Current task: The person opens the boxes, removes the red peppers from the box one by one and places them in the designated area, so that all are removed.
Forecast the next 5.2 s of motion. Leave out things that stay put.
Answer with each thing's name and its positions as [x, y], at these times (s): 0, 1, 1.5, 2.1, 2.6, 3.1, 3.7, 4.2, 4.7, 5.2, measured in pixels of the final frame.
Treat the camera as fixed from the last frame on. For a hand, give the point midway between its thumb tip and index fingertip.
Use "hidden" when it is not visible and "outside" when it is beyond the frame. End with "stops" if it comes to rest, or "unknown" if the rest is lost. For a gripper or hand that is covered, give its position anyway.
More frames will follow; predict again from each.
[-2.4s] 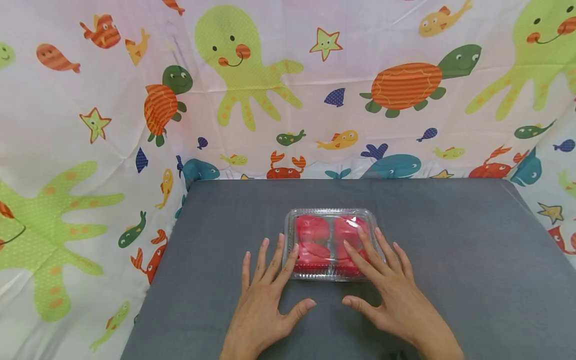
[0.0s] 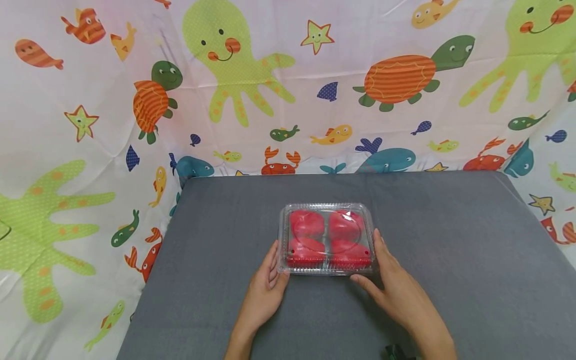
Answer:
clear plastic clamshell box: [326, 238] [326, 237] [326, 237] [325, 237] [325, 237] [325, 235] [327, 234] [327, 228] [327, 223] [327, 219]
left hand: [286, 253] [286, 252] [286, 251] [286, 252] [287, 251] [284, 238] [283, 226] [282, 227] unknown
right hand: [365, 254] [365, 252] [365, 251] [365, 255] [366, 261] [369, 255] [374, 232] [378, 200] [376, 193] [369, 190]

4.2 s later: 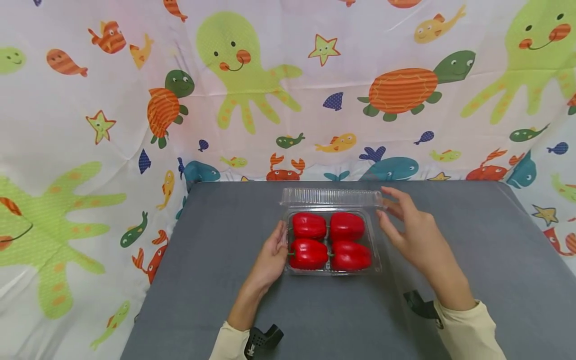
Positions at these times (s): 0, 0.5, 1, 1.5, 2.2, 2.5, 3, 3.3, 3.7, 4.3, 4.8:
clear plastic clamshell box: [331, 233] [331, 227] [331, 224] [332, 220] [331, 216] stops
right hand: [382, 205] [379, 199] [373, 196] [370, 194] [367, 191] [367, 190] [365, 189] [365, 191] [366, 195] [358, 221] [347, 249]

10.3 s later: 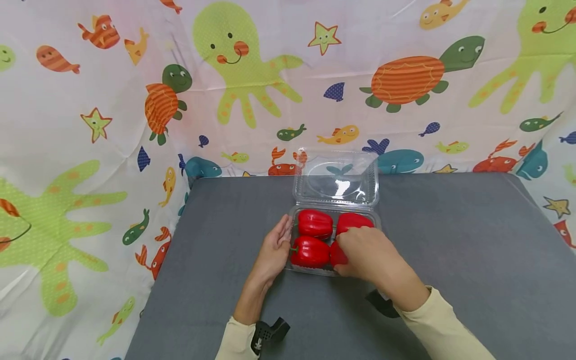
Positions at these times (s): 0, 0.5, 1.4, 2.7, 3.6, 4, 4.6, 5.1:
red bell pepper: [348, 253] [352, 253] [351, 253] [381, 220] [399, 214] [401, 215] stops
right hand: [343, 261] [344, 255] [346, 263] [376, 222] [395, 215] [396, 216] [399, 220] [397, 214]

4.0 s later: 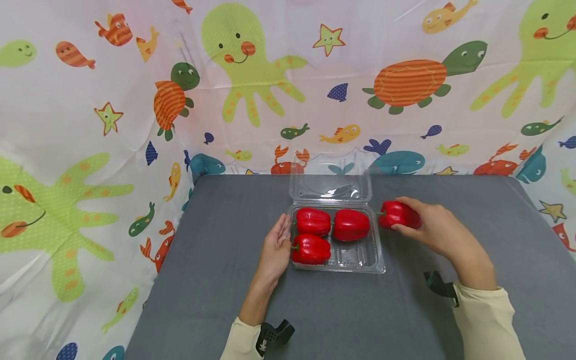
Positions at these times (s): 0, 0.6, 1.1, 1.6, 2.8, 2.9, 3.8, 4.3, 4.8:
right hand: [396, 216] [399, 219] [397, 214] [399, 213] [363, 219] [360, 220] [348, 227] stops

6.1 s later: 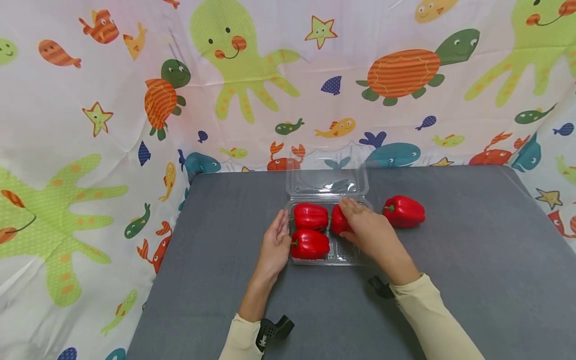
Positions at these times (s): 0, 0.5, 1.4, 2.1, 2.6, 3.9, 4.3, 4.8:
red bell pepper: [349, 220] [349, 219] [348, 220] [348, 219] [352, 214] [358, 206] [365, 203] [376, 201]
right hand: [342, 219] [341, 220] [341, 220] [342, 212] [345, 215] [350, 209] [357, 207] [370, 205]

